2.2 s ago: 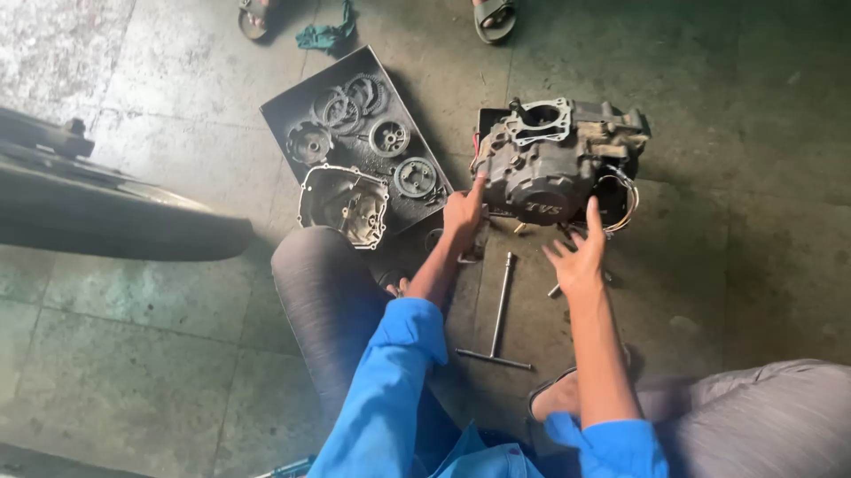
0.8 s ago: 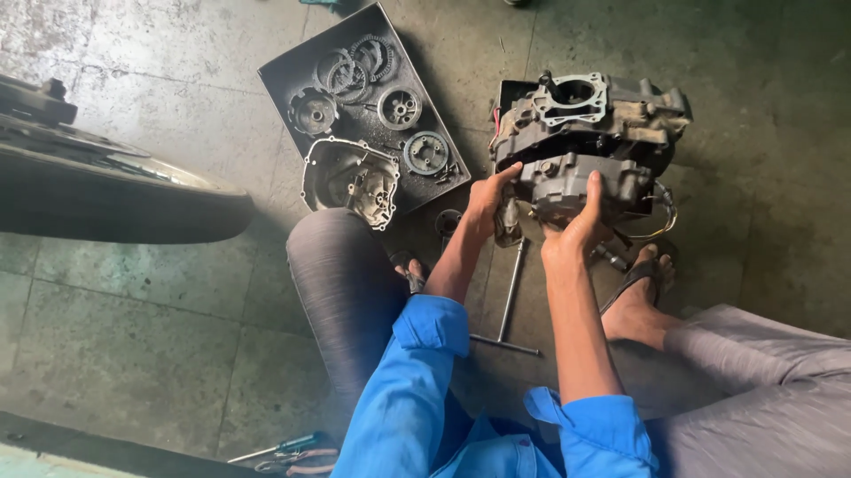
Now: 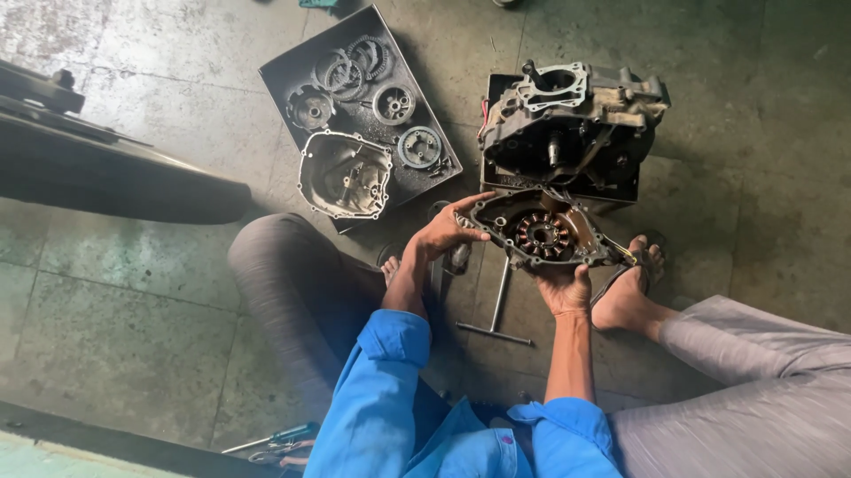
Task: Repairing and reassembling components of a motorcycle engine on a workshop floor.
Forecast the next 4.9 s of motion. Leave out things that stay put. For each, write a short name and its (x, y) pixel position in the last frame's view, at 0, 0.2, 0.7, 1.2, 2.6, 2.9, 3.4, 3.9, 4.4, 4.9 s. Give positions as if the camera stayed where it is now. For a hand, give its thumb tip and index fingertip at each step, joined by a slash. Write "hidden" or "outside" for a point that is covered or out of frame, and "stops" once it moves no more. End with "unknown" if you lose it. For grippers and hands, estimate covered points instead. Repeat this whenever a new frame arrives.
engine side cover with copper stator coil and wires: (545, 234) (542, 233) (496, 232) (468, 230) (413, 264) (419, 291) (425, 280) stops
beige cleaning rag: (457, 255) (447, 258) hidden hidden (336, 284) (357, 306) (355, 285) stops
left hand: (489, 239)/(495, 193) (487, 247)/(492, 197) (445, 256)/(443, 206) (386, 210)/(396, 150) (390, 259)/(380, 259) (401, 285)/(384, 262) (413, 281)/(402, 276) stops
right hand: (585, 268)/(558, 228) (584, 269)/(555, 231) (536, 244)/(516, 226) (507, 247)/(492, 227) (458, 250)/(442, 243) (534, 234)/(532, 241) (522, 183)/(520, 168) (513, 180)/(515, 163) (519, 179)/(520, 170) (519, 173)/(521, 172)

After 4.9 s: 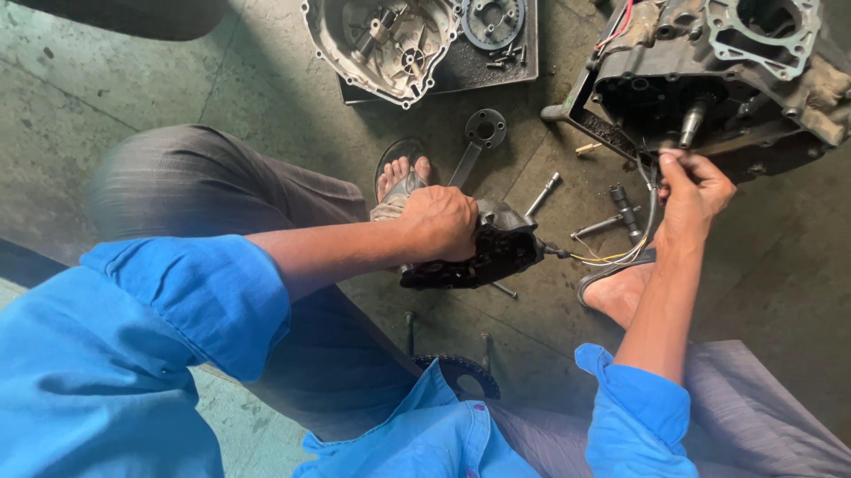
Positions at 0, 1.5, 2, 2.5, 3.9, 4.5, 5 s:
engine side cover with copper stator coil and wires: (479, 248) (492, 273) (504, 283) (547, 290) (555, 286) stops
beige cleaning rag: (388, 210) (412, 253) (431, 246) (478, 284) (402, 300) (396, 318) (376, 345)
left hand: (463, 239)/(454, 228) (473, 249)/(452, 236) (497, 255)/(469, 234) (531, 274)/(516, 262) (459, 370)/(458, 364) (460, 369)/(481, 338) (450, 354)/(473, 352)
right hand: (664, 157)/(667, 155) (656, 209)/(662, 188) (553, 302)/(567, 265) (649, 277)/(667, 277) (654, 194)/(726, 180) (638, 210)/(704, 196) (622, 213)/(693, 210)

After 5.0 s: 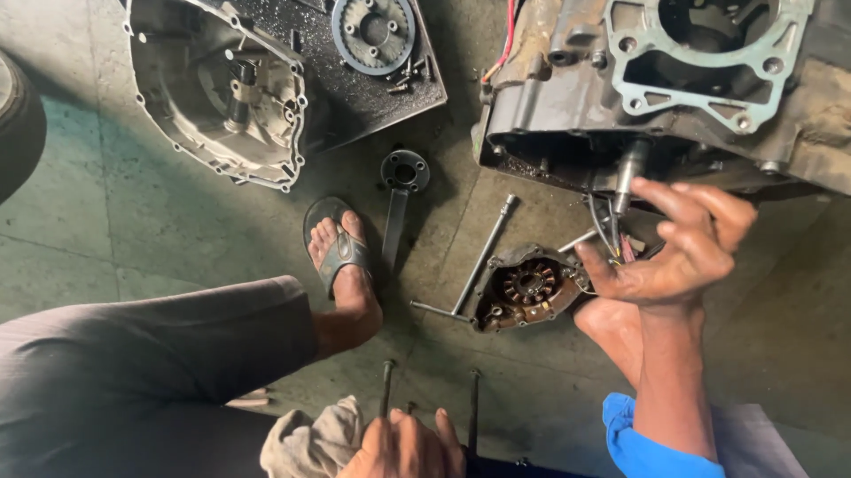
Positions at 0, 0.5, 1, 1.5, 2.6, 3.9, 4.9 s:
beige cleaning rag: (312, 441) (325, 437) (350, 412) (352, 404) (380, 386) (533, 343) (591, 309)
left hand: (405, 421)/(429, 416) (438, 467)/(438, 412) (435, 451)/(443, 393) (433, 458)/(434, 412) (450, 446)/(458, 438) (531, 358)/(511, 340) (567, 392)/(544, 342)
right hand: (575, 233)/(667, 228) (681, 281)/(695, 280) (552, 303)/(549, 292) (520, 310)/(532, 265) (500, 275)/(515, 256) (584, 308)/(575, 314) (619, 315)/(619, 283)

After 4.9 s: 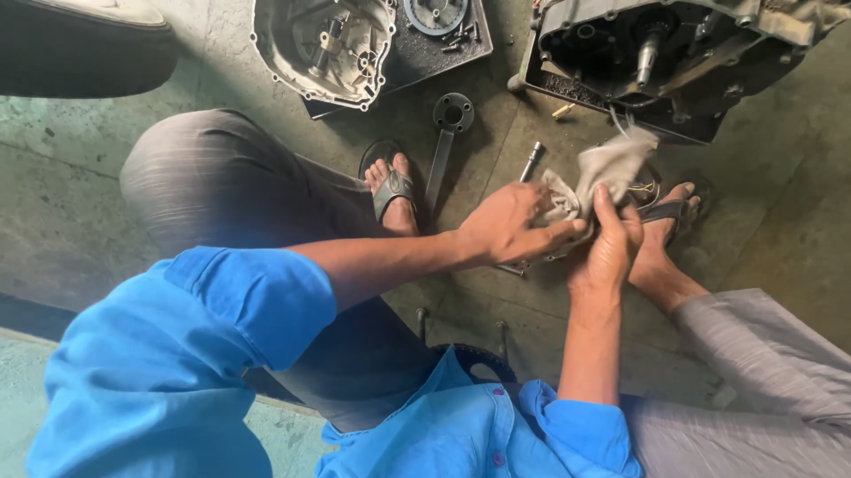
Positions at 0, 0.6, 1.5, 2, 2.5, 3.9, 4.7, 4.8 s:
beige cleaning rag: (592, 179) (581, 207) (555, 123) (521, 185) (553, 108) (568, 143) (544, 75) (541, 78)
left hand: (578, 231)/(555, 216) (551, 193)/(518, 211) (538, 189)/(537, 178) (513, 247)/(508, 239) (529, 181)/(528, 183) (506, 189)/(504, 188) (516, 143)/(508, 145) (511, 141)/(508, 144)
right hand: (614, 188)/(612, 173) (663, 196)/(638, 168) (587, 95)/(589, 74) (550, 160)/(543, 148) (606, 88)/(614, 69) (616, 134)/(613, 129) (575, 52)/(567, 55) (574, 54)/(567, 52)

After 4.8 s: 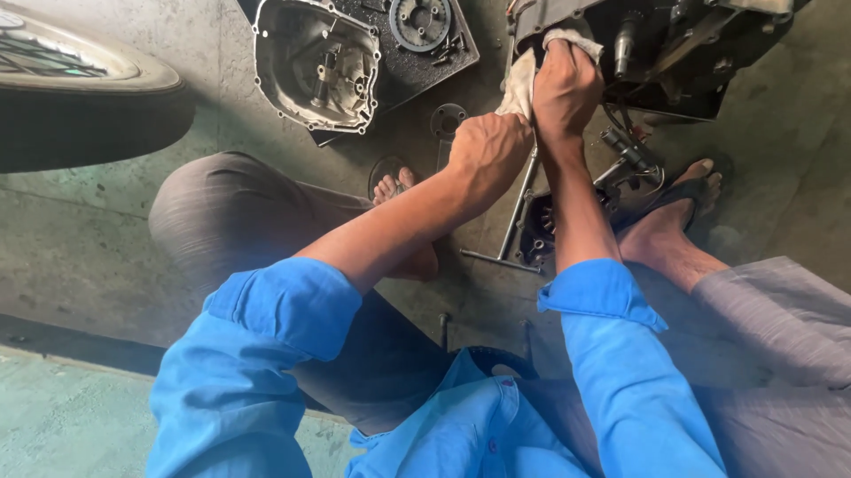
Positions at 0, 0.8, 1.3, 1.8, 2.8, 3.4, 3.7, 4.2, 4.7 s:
beige cleaning rag: (529, 73) (534, 83) (523, 137) (624, 53) (628, 99) (554, 112) (654, 120) (617, 99) (555, 145)
left hand: (507, 141)/(504, 144) (506, 151)/(500, 155) (513, 185)/(512, 174) (562, 154)/(559, 158) (553, 159)/(552, 163) (537, 163)/(539, 162) (556, 164)/(559, 162) (560, 170)/(571, 157) (533, 192)/(529, 194)
right hand: (561, 43)/(554, 42) (561, 68)/(555, 52) (535, 140)/(524, 126) (662, 40)/(658, 41) (680, 101)/(681, 77) (571, 104)/(570, 108) (680, 135)/(698, 132) (603, 98)/(627, 69) (573, 150)/(551, 141)

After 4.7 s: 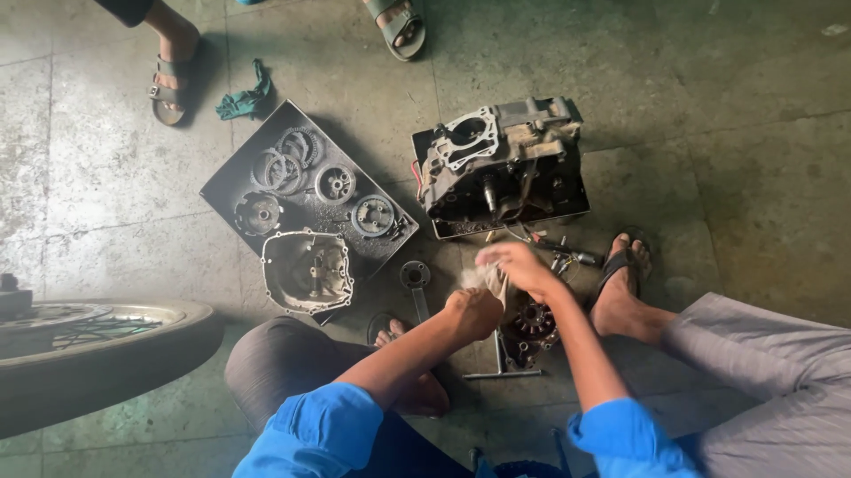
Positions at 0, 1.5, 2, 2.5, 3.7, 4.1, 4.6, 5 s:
beige cleaning rag: (484, 278) (466, 292) (489, 205) (476, 185) (507, 213) (484, 263) (506, 266) (462, 222)
left hand: (482, 318)/(481, 320) (470, 350)/(473, 340) (475, 287)/(469, 284) (476, 285)/(471, 285) (482, 304)/(481, 305) (480, 328)/(479, 323) (483, 327)/(482, 322) (473, 322)/(471, 315)
right hand: (497, 277)/(480, 275) (485, 295)/(480, 292) (504, 196)/(513, 188) (460, 200)/(461, 195) (498, 233)/(506, 208) (479, 241)/(488, 248) (543, 240)/(535, 232) (458, 227)/(457, 217)

